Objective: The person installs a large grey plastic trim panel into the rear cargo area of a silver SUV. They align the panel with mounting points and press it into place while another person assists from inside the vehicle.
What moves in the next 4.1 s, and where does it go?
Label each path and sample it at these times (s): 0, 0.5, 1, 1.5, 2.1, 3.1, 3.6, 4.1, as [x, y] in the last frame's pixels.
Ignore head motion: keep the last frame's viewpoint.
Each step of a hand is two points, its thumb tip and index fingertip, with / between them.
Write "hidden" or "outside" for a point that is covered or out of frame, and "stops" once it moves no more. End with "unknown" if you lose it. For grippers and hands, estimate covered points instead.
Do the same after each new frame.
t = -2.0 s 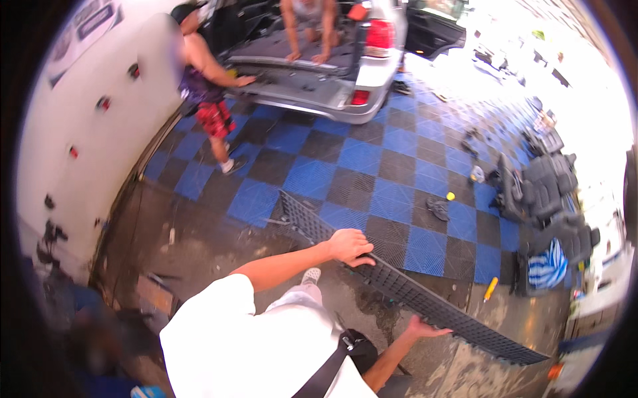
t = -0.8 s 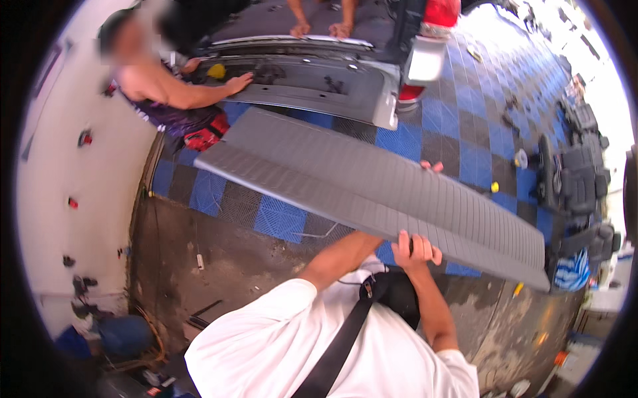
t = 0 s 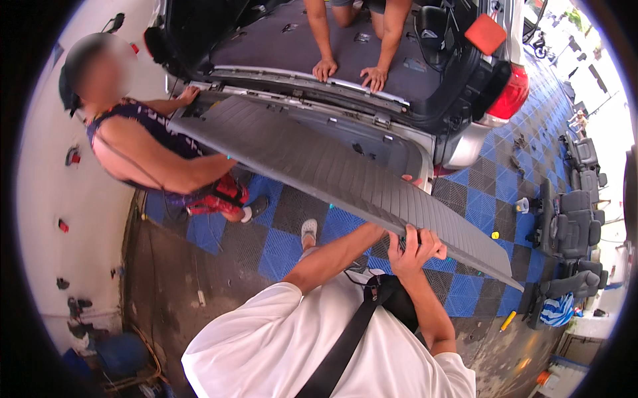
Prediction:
large grey ribbed plastic trim panel: [344, 179] [320, 136] [336, 133] [337, 132] [287, 139] outside [469, 381] [458, 293]
left hand: [387, 184]/[408, 179] [361, 159]/[368, 135] [340, 133]/[345, 115] [348, 134]/[352, 121] [349, 178]/[372, 183] [381, 348]/[404, 342] [436, 298]/[433, 310] [385, 249]/[401, 256]
right hand: [391, 229]/[407, 224] [315, 165]/[317, 148] [281, 135]/[283, 116] [287, 141]/[287, 120] [361, 207]/[359, 182] outside outside [450, 359]/[461, 346]

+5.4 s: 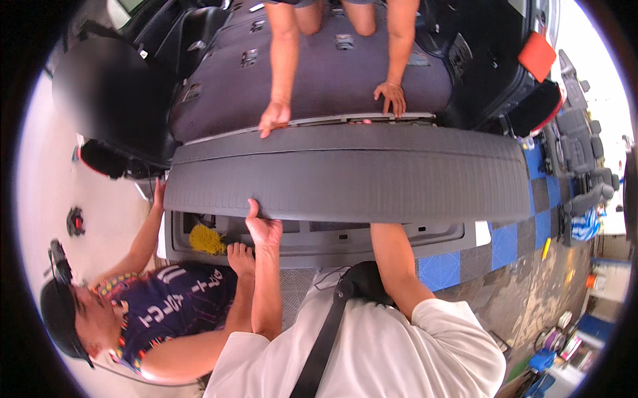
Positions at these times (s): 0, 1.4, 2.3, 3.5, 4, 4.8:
large grey ribbed plastic trim panel: [344, 174] [320, 152] [339, 141] [335, 141] [321, 125] [327, 135]
left hand: [247, 198]/[257, 189] [305, 190]/[287, 170] [406, 185]/[410, 155] [397, 182]/[401, 151] [384, 144]/[382, 133] [392, 177]/[398, 155]
right hand: [394, 154]/[386, 139] [430, 139]/[439, 136] [429, 168]/[433, 158] [429, 180]/[432, 161] [426, 176]/[427, 164] [455, 197]/[462, 192]

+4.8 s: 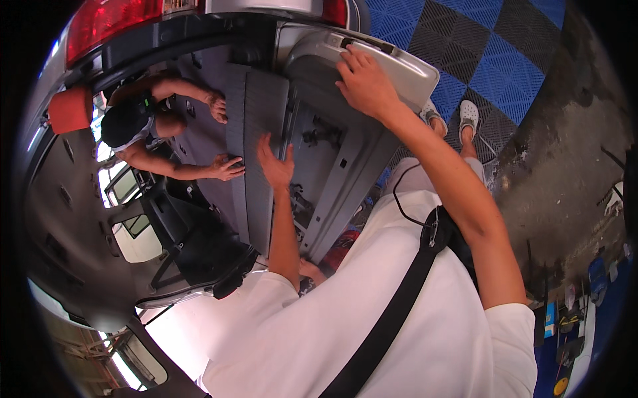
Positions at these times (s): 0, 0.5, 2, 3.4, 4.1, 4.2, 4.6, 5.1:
large grey ribbed plastic trim panel: [257, 159] [274, 161] stops
left hand: [290, 145]/[269, 133] [393, 190]/[387, 182] [242, 286]/[235, 273] [318, 208]/[311, 216] [319, 204]/[314, 212] [319, 203]/[314, 211] [317, 218]/[310, 223] [321, 214]/[314, 219]
right hand: [339, 83]/[339, 66] [346, 76]/[346, 59] [350, 216]/[361, 203] [316, 77]/[298, 54] [314, 66]/[303, 50] [314, 64]/[305, 48] [337, 61]/[334, 35] [350, 67]/[348, 36]

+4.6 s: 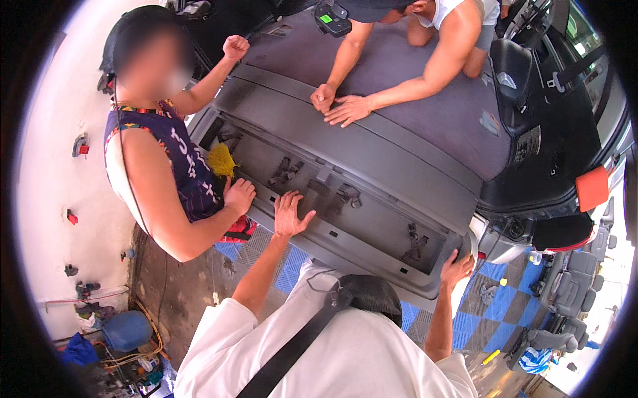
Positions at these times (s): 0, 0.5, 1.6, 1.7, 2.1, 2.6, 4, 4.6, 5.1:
right hand: [456, 251]/[470, 252] [448, 256]/[466, 258] [402, 143]/[422, 128] [397, 149]/[413, 135] [381, 250]/[387, 242] [384, 249]/[391, 247] [409, 257]/[415, 258] [408, 258]/[414, 260] [433, 167]/[426, 186]

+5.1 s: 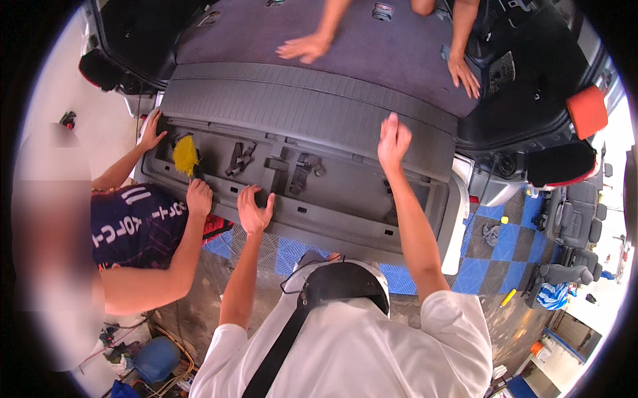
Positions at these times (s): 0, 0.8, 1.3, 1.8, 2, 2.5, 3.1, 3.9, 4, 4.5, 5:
right hand: [391, 115]/[390, 139] [353, 79]/[351, 92] [364, 81]/[363, 88] [350, 80]/[353, 81] [350, 81]/[354, 82] [421, 185]/[423, 185] [448, 277]/[454, 279] [392, 224]/[407, 212] [389, 238]/[397, 230] [399, 288]/[395, 279] [403, 280]/[402, 271]

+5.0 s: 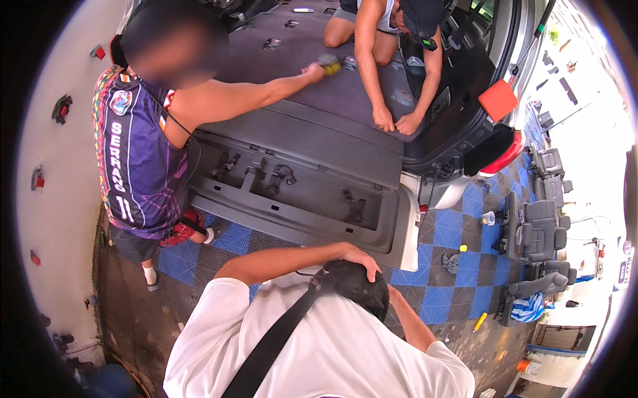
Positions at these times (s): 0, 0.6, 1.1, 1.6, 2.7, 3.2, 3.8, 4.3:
left hand: [369, 283]/[379, 287] [384, 257]/[392, 245] [293, 224]/[290, 218] [261, 200]/[253, 199] [261, 210]/[250, 210] [261, 209]/[250, 210] [262, 208]/[252, 208] [265, 207]/[256, 207]
right hand: [367, 284]/[366, 278] [365, 305]/[361, 305] [387, 326]/[389, 326] [364, 166]/[365, 166] [374, 117]/[374, 118] [390, 126]/[391, 126] [394, 158]/[395, 158] [438, 291]/[440, 296]

